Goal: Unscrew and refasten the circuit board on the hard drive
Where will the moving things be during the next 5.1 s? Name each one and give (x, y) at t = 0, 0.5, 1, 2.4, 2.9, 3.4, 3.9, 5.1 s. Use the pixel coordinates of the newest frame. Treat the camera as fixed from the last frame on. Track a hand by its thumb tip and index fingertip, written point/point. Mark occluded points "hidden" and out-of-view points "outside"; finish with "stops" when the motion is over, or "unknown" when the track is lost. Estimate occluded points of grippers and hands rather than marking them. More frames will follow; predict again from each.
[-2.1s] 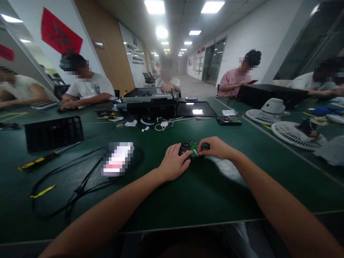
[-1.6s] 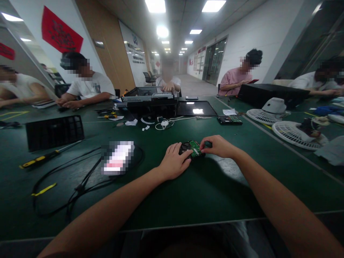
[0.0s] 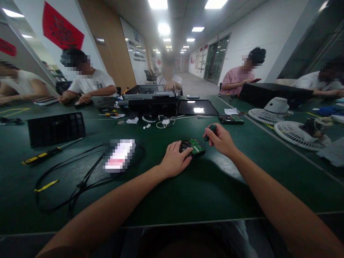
right hand: (206, 129)/(207, 130) (206, 128)/(208, 130) (206, 129)/(208, 131) (213, 123)/(204, 132) (214, 122)/(203, 133) (211, 124)/(204, 133) stops

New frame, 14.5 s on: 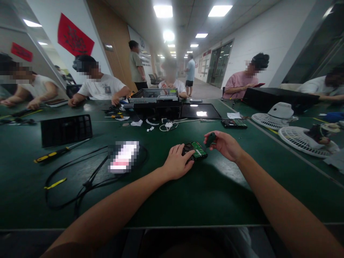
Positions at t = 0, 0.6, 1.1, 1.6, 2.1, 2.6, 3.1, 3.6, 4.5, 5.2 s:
dark green-handled screwdriver: (210, 140) (210, 139) (210, 141) (211, 141) (210, 141) (211, 141) (212, 139) (210, 140) (211, 141) (218, 134)
right hand: (214, 131)/(207, 135) (216, 129)/(206, 135) (214, 132)/(207, 134) (215, 132)/(209, 137) (214, 132)/(208, 137) (214, 132)/(207, 137) (216, 131)/(208, 135) (213, 133)/(206, 136) (213, 131)/(208, 136) (215, 130)/(216, 129)

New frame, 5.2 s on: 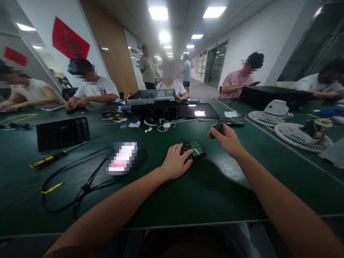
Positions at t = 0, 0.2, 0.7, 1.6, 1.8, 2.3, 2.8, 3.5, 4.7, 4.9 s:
hard drive with green circuit board: (193, 150) (194, 150) (193, 150) (192, 151) (192, 151) (192, 150) (191, 149) (191, 149) (195, 156) (196, 158)
dark green-handled screwdriver: (214, 133) (232, 129) (236, 140) (232, 140) (232, 140) (222, 137) (199, 151) (198, 153) (215, 139) (214, 141)
left hand: (192, 160)/(193, 150) (192, 160)/(193, 149) (192, 160)/(193, 149) (192, 160)/(193, 149) (192, 160)/(192, 149) (192, 160)/(192, 150) (191, 160)/(192, 150) (191, 160)/(191, 150) (193, 171)/(192, 145) (192, 175)/(195, 147)
right hand: (211, 128)/(212, 127) (228, 130)/(229, 127) (238, 142)/(234, 135) (234, 140)/(231, 140) (233, 141)/(231, 140) (218, 137)/(216, 137) (198, 153)/(193, 151) (198, 153)/(192, 152) (205, 141)/(205, 140) (205, 145)/(203, 143)

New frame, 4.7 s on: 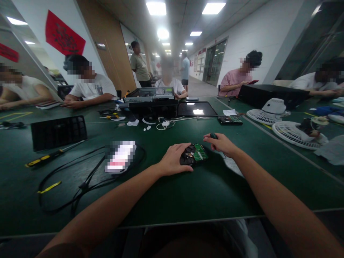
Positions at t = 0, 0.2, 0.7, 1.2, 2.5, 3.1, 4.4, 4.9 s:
hard drive with green circuit board: (194, 154) (196, 156) (194, 150) (191, 151) (194, 152) (201, 156) stops
dark green-handled screwdriver: (214, 137) (213, 139) (217, 140) (207, 149) (213, 131) (207, 134) (203, 132) (203, 133)
left hand: (193, 169)/(191, 143) (192, 173)/(195, 145) (183, 152)/(178, 139) (196, 162)/(182, 141) (192, 170)/(189, 153) (193, 172)/(194, 152) (194, 169)/(195, 152) (195, 170)/(194, 152)
right hand: (204, 139)/(204, 138) (204, 143)/(203, 141) (208, 144)/(212, 147) (201, 156)/(202, 159) (212, 126)/(212, 128) (203, 132)/(206, 132) (202, 136)/(204, 121) (200, 136)/(207, 125)

